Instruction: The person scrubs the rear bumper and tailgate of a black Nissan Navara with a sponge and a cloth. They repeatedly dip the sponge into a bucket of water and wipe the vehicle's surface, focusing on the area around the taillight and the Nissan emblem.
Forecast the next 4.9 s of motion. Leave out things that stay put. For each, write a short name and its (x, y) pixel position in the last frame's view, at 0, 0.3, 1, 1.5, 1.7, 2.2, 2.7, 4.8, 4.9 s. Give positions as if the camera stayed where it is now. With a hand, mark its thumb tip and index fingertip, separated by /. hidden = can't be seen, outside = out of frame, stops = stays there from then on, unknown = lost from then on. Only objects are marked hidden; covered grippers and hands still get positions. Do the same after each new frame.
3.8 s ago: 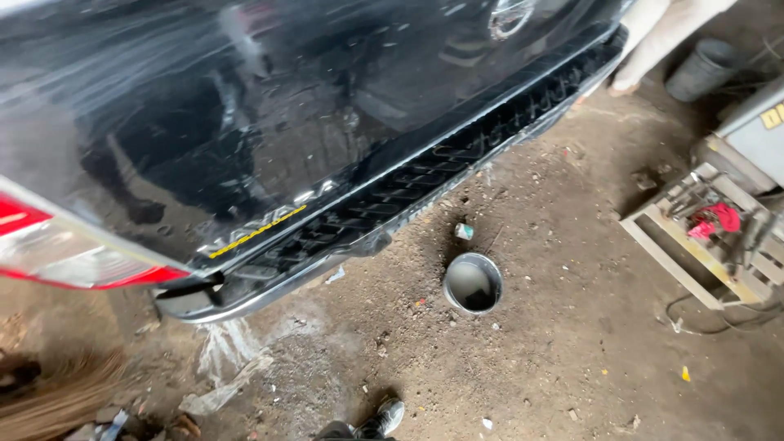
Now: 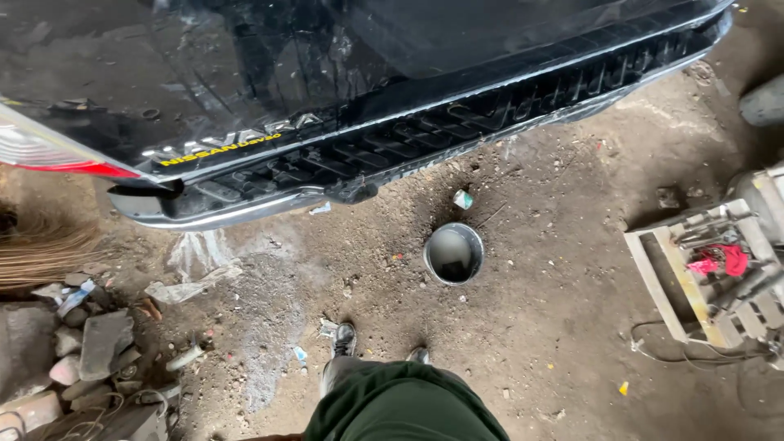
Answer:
pale grey cloth: hidden (243, 440) (463, 231) (433, 232) (424, 244) (446, 211) (441, 203) outside outside
grey and yellow sanding sponge: hidden (265, 411) (490, 218) (488, 262) (504, 253) (494, 253) (499, 225) hidden (497, 197)

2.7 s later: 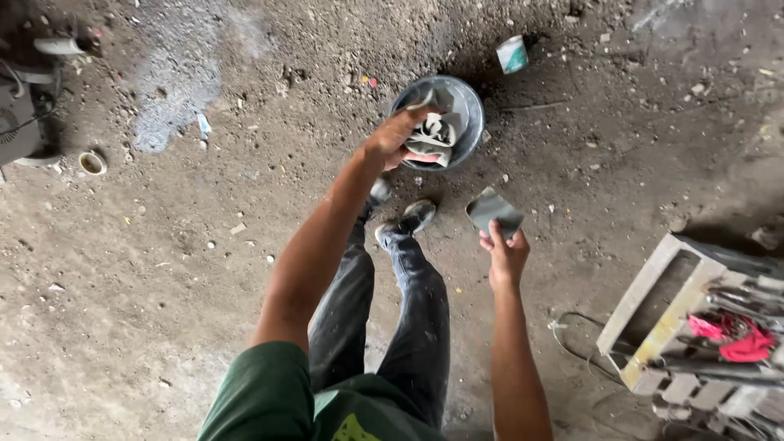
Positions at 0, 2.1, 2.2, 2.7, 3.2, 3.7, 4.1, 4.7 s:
grey and yellow sanding sponge: (494, 213) hidden (517, 189) hidden hidden hidden hidden hidden

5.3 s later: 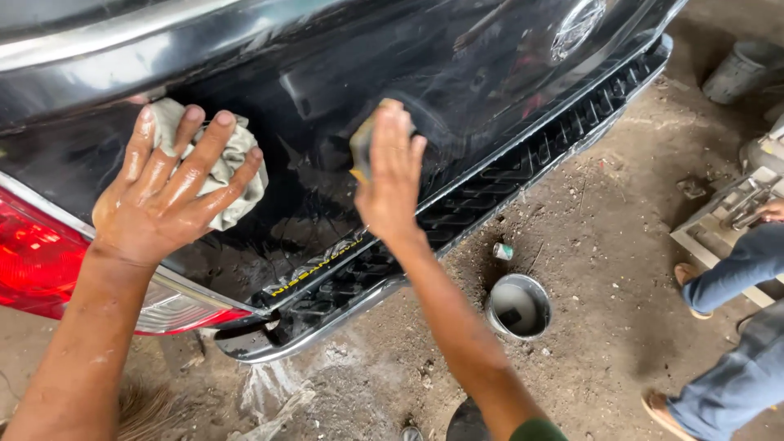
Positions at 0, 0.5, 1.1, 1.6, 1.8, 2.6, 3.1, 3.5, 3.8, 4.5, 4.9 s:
pale grey cloth: (211, 162) (209, 171) (215, 172) (219, 175) (227, 173) (477, 76) (360, 153) (346, 164) (347, 173) (332, 182) (330, 185)
grey and yellow sanding sponge: (375, 140) (438, 136) (388, 122) (447, 161) (422, 135) (464, 177) (466, 115) (516, 180) (541, 153) (534, 129) (536, 126)
left hand: (218, 169)/(256, 147) (214, 171)/(253, 148) (225, 179)/(261, 159) (247, 195)/(265, 157) (249, 193)/(269, 158) (476, 116)/(472, 109) (368, 174)/(389, 157) (361, 170)/(371, 167) (359, 165)/(374, 171) (351, 179)/(361, 178) (346, 180)/(358, 177)
right hand: (374, 175)/(396, 116) (409, 134)/(443, 103) (368, 148)/(403, 100) (419, 157)/(450, 126) (391, 142)/(434, 110) (452, 167)/(476, 156) (455, 126)/(488, 101) (510, 180)/(512, 174) (529, 149)/(532, 146) (514, 118)/(512, 121) (519, 113)/(514, 117)

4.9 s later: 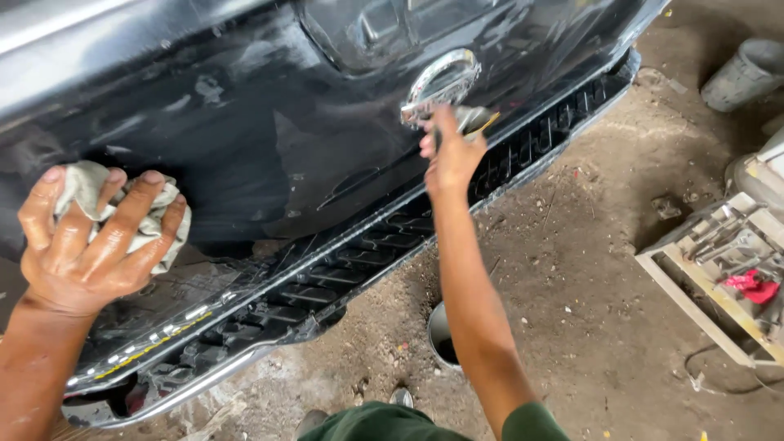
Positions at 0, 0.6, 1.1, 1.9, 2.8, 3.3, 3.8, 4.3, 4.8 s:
pale grey cloth: (120, 214) (115, 212) (129, 205) (133, 200) (147, 187) (148, 195) (160, 188) (166, 188) (166, 185)
grey and yellow sanding sponge: (466, 123) (477, 126) (472, 110) (487, 114) (463, 107) (492, 101) (476, 100) (498, 102) (477, 101)
left hand: (154, 205)/(172, 201) (154, 205)/(167, 201) (146, 190)/(175, 193) (153, 185)/(174, 189) (165, 171)/(189, 180) (169, 180)/(189, 186) (176, 170)/(197, 179) (186, 176)/(203, 180) (192, 174)/(204, 177)
right hand: (442, 105)/(440, 109) (452, 111)/(457, 112) (456, 100)/(462, 98) (463, 104)/(468, 101) (451, 97)/(452, 97) (471, 94)/(474, 95) (458, 90)/(459, 95) (479, 97)/(482, 96) (465, 91)/(465, 97)

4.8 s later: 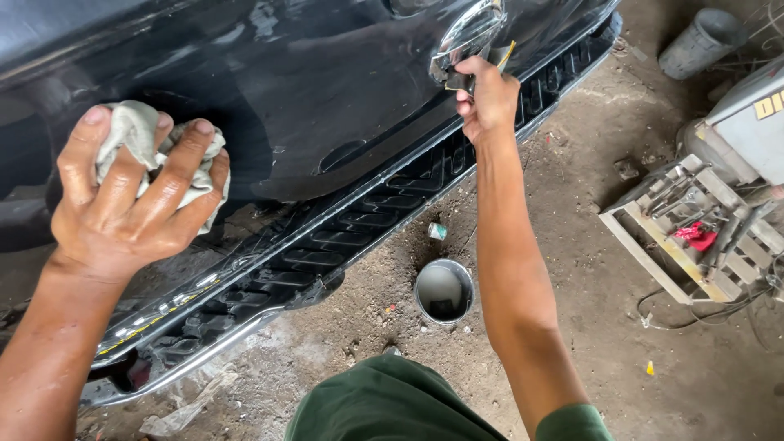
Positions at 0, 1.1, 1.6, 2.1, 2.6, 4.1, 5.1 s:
pale grey cloth: (159, 162) (103, 177) (124, 192) (139, 203) (381, 17) (316, 86) (311, 86)
grey and yellow sanding sponge: (479, 71) (459, 86) (468, 111) (441, 144) (467, 183) (475, 68) (494, 53)
left hand: (187, 149)/(201, 153) (136, 175)/(165, 168) unknown
right hand: (467, 60)/(467, 66) (442, 72)/(443, 73) (463, 114)/(482, 106) (456, 156)/(448, 132) (461, 190)/(475, 171) (463, 29)/(481, 34) (478, 23)/(473, 29)

